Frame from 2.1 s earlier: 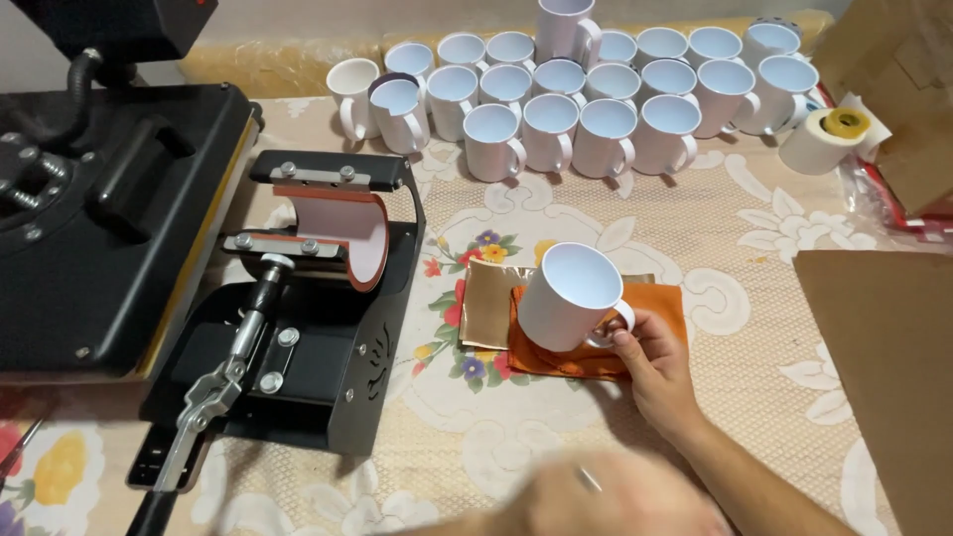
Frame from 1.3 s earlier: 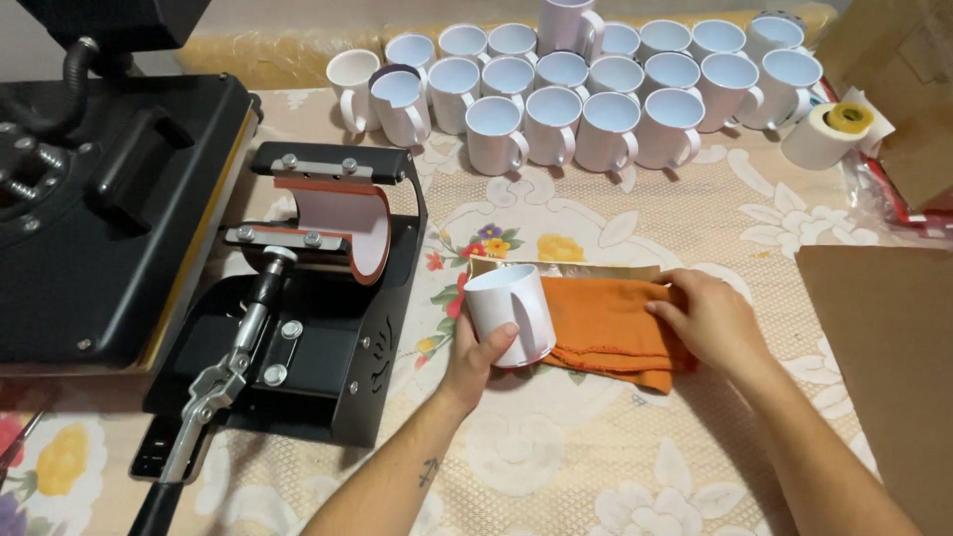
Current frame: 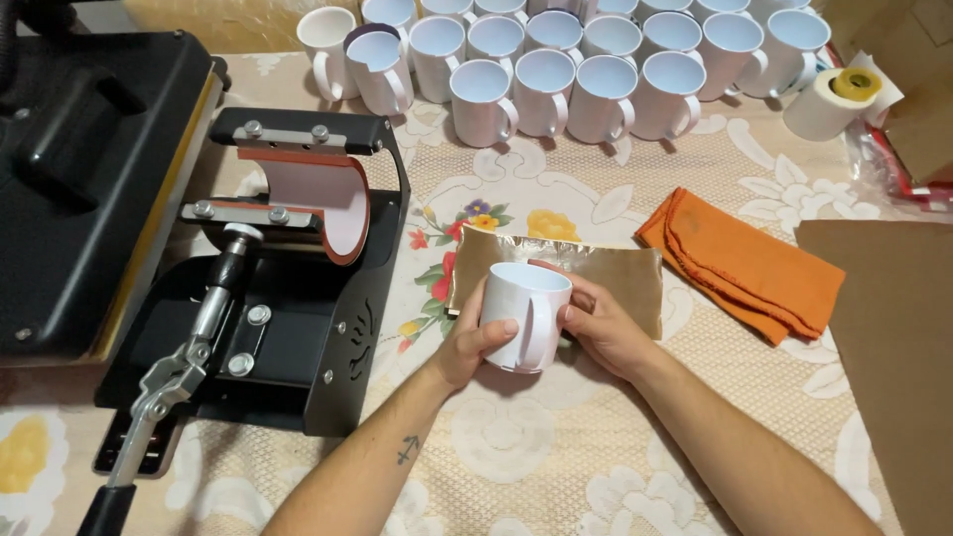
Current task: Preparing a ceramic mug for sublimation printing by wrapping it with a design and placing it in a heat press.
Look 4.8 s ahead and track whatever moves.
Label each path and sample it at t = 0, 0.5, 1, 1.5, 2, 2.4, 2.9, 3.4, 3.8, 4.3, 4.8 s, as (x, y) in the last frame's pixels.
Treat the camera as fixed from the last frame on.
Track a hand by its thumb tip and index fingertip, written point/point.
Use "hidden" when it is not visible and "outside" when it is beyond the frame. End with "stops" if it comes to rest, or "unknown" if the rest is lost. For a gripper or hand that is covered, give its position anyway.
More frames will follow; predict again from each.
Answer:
white ceramic mug: (524, 317) (529, 318) (517, 308) (515, 310) (530, 301) (534, 300) (533, 301) (533, 299) (510, 297) (513, 298) (560, 270)
brown wrap sheet: (581, 274) (581, 274) (581, 274) (581, 274) (581, 274) (581, 274) (581, 274) (581, 274) (581, 274) (581, 274) (491, 286)
left hand: (522, 325)/(528, 269) (531, 335)/(530, 266) (507, 307)/(515, 268) (502, 305)/(514, 265) (528, 326)/(519, 263) (533, 328)/(520, 262) (518, 316)/(517, 256) (528, 311)/(518, 255) (509, 309)/(483, 252) (475, 306)/(485, 257) (489, 301)/(458, 255)
right hand: (558, 306)/(537, 264) (558, 310)/(540, 261) (532, 353)/(528, 269) (542, 331)/(525, 261) (558, 322)/(540, 272) (564, 324)/(543, 277) (562, 324)/(537, 274) (561, 325)/(540, 275) (539, 370)/(564, 258) (517, 344)/(562, 258) (561, 294)/(606, 246)

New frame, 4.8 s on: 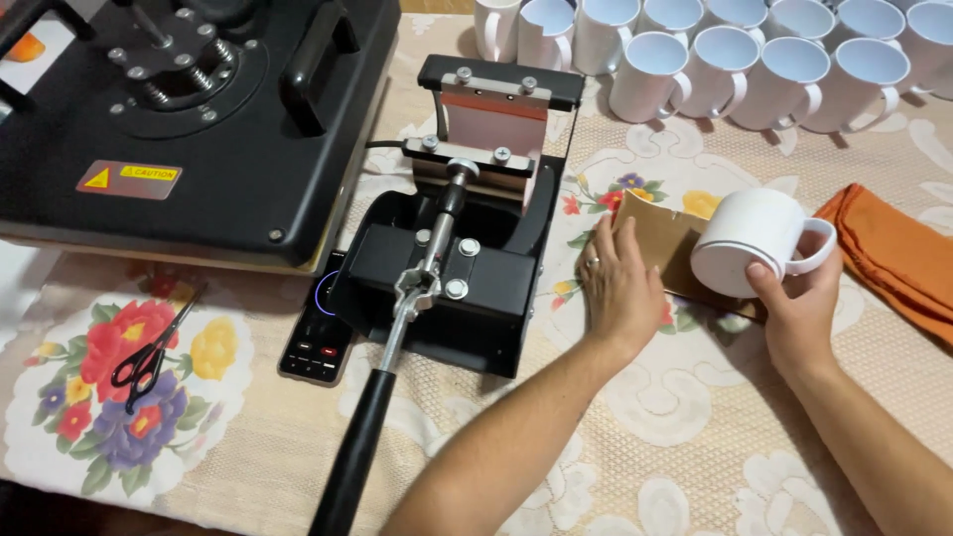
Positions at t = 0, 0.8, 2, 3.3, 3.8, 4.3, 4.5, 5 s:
white ceramic mug: (749, 243) (745, 254) (749, 270) (690, 228) (697, 234) (721, 248) (722, 247) (713, 237)
brown wrap sheet: (677, 250) (693, 244) (728, 254) (764, 227) (770, 232) (706, 239) (712, 249) (713, 255)
left hand: (654, 268)/(629, 218) (634, 249)/(640, 251) (744, 262)/(723, 214) (673, 229)/(669, 210) (681, 235)/(676, 210) (716, 251)/(695, 208) (744, 264)/(711, 206) (748, 281)/(682, 199)
right hand: (756, 265)/(804, 223) (732, 291)/(792, 224) (718, 317)/(789, 224) (757, 277)/(872, 215) (798, 266)/(850, 225) (751, 297)/(762, 252) (744, 294)/(764, 259) (748, 284)/(774, 263)

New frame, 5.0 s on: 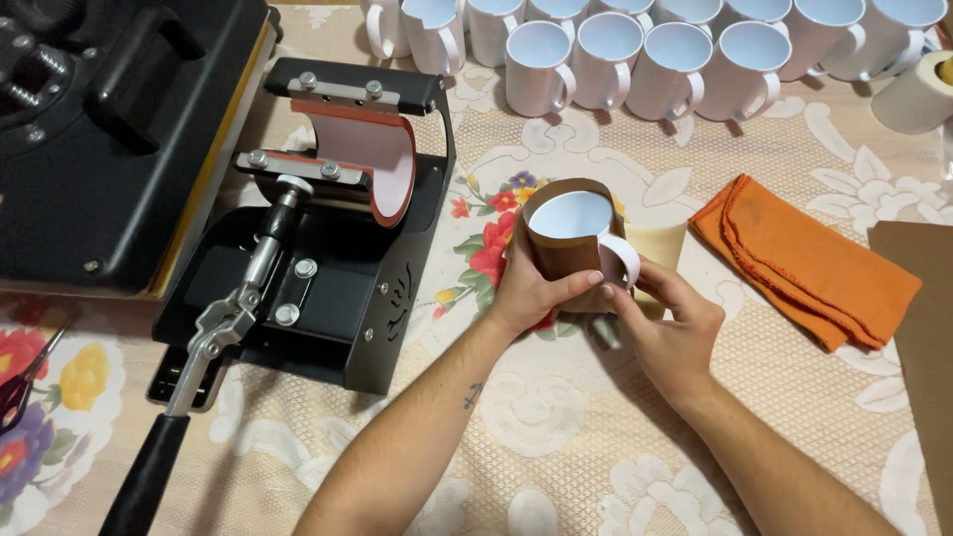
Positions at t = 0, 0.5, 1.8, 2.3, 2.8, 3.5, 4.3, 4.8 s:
white ceramic mug: (575, 238) (581, 243) (585, 246) (632, 234) (634, 230) (598, 246) (615, 236) (627, 232)
brown wrap sheet: (564, 259) (576, 261) (582, 264) (628, 227) (629, 224) (591, 286) (604, 266) (614, 249)
cream wrap sheet: (652, 250) (652, 250) (652, 250) (652, 250) (652, 250) (652, 250) (652, 250) (580, 212)
left hand: (606, 283)/(551, 199) (603, 278)/(547, 193) (607, 287)/(574, 208) (606, 302)/(581, 200) (591, 266)/(580, 203) (611, 307)/(574, 206) (543, 224)/(501, 184) (548, 237)/(541, 240)
right hand: (607, 286)/(630, 264) (616, 280)/(639, 262) (622, 279)/(648, 258) (664, 245)/(664, 251) (667, 246)/(663, 250) (629, 273)/(653, 256) (644, 261)/(667, 250) (655, 254)/(669, 253)

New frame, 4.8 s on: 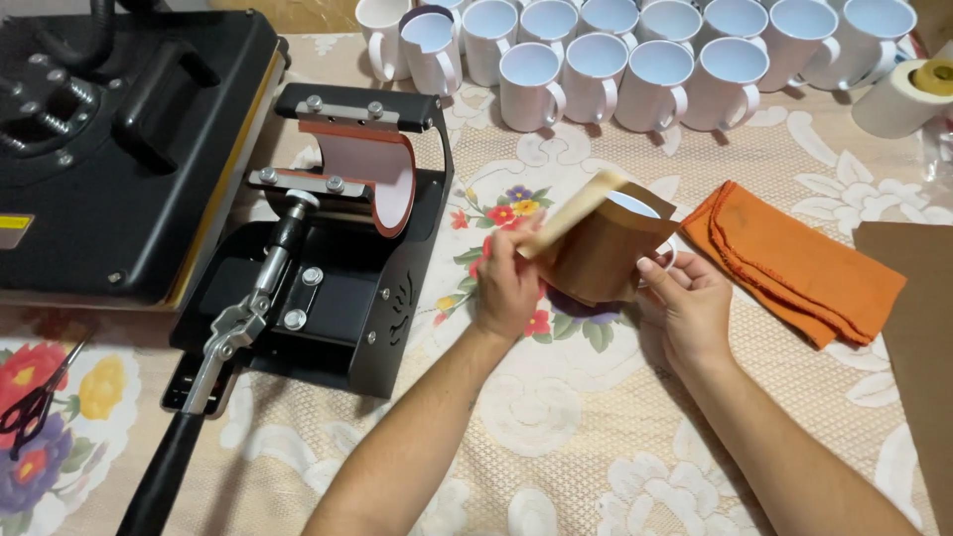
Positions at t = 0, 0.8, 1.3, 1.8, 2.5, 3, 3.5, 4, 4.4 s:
white ceramic mug: (616, 238) (588, 254) (576, 274) (573, 271) (577, 257) (575, 258) (575, 262) (581, 312) (580, 309)
brown wrap sheet: (605, 255) (596, 201) (560, 319) (554, 315) (567, 299) (562, 301) (564, 306) (585, 296) (628, 290)
cream wrap sheet: (567, 219) (582, 286) (609, 231) (608, 232) (616, 241) (618, 245) (618, 242) (600, 259) (604, 269)
left hand: (539, 244)/(534, 247) (591, 312)/(566, 216) (608, 316)/(569, 217) (606, 313)/(561, 219) (603, 307)/(563, 213) (601, 309)/(559, 221) (599, 309)/(555, 209) (577, 349)/(585, 288) (563, 322)/(571, 313)
right hand: (643, 258)/(658, 257) (619, 279)/(641, 266) (629, 288)/(641, 297) (626, 289)/(641, 301) (618, 280)/(636, 284) (624, 287)/(642, 294) (617, 292)/(642, 298) (598, 314)/(602, 323) (593, 313)/(594, 323)

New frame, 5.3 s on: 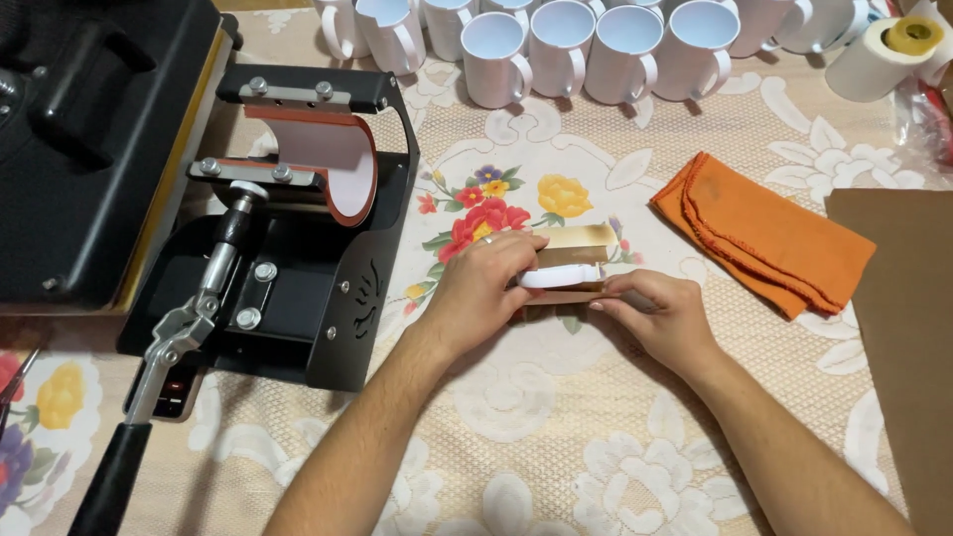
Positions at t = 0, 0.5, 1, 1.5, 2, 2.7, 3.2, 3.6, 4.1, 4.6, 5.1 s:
white ceramic mug: (560, 275) (571, 297) (560, 296) (565, 289) (587, 278) (584, 246) (562, 259) (556, 267) (556, 271) (541, 251) (489, 264)
brown wrap sheet: (570, 258) (586, 291) (580, 291) (567, 274) (594, 272) (588, 277) (569, 297) (508, 266) (508, 267) (545, 296) (520, 264)
cream wrap sheet: (572, 238) (592, 267) (578, 265) (578, 254) (593, 250) (607, 318) (592, 315) (604, 245) (601, 244) (545, 198) (496, 296)
left hand: (537, 290)/(527, 278) (546, 311)/(540, 299) (545, 305)/(536, 298) (537, 299)/(552, 285) (589, 311)/(587, 259) (589, 325)/(542, 223) (588, 321)/(550, 228) (587, 327)/(543, 220) (580, 327)/(537, 222) (556, 310)/(527, 228) (409, 457)/(299, 360)
right hand: (596, 303)/(606, 293) (618, 279)/(613, 263) (617, 278)/(600, 277) (571, 318)/(578, 288) (602, 295)/(612, 294) (627, 272)/(652, 265) (598, 295)/(622, 287) (600, 304)/(621, 295) (603, 305)/(620, 304) (590, 301)/(607, 270) (533, 289)/(545, 265)

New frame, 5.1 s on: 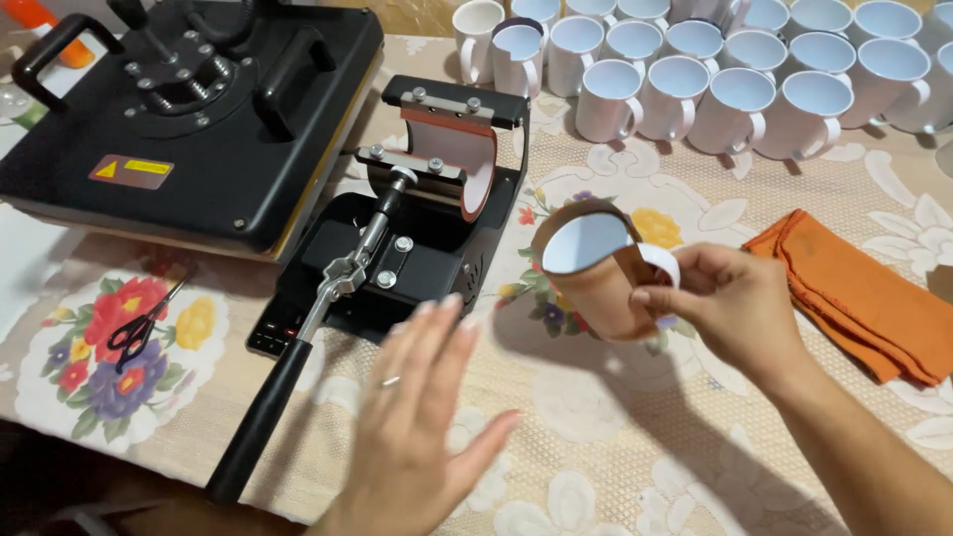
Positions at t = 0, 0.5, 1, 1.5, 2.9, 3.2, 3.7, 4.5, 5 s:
white ceramic mug: (599, 270) (530, 182) (522, 194) (524, 193) (435, 150) (430, 150) (431, 149) (441, 150) (445, 146)
brown wrap sheet: (628, 274) (546, 167) (546, 186) (543, 180) (423, 154) (419, 153) (427, 149) (450, 160) (456, 155)
cream wrap sheet: (600, 299) (521, 193) (515, 205) (517, 204) (442, 189) (447, 189) (453, 187) stops
black-handled mug press lever: (261, 421) (302, 401) (312, 412) (314, 420) (269, 427) (247, 398) (183, 330) (244, 170) (331, 131)
left hand: (522, 416)/(460, 308) (324, 414)/(288, 395) (320, 421)/(289, 393) (330, 425)/(304, 427) (286, 473)/(219, 463) (206, 460)/(241, 418) (184, 314)/(164, 323) (275, 146)/(261, 150) (377, 67)/(356, 95)
right hand: (637, 298)/(652, 278) (535, 182)/(571, 163) (525, 189)/(552, 168) (519, 188)/(545, 159) (452, 134)/(449, 133) (451, 127)/(442, 129) (445, 119)/(439, 127) (468, 109)/(432, 130) (467, 111)/(436, 129)

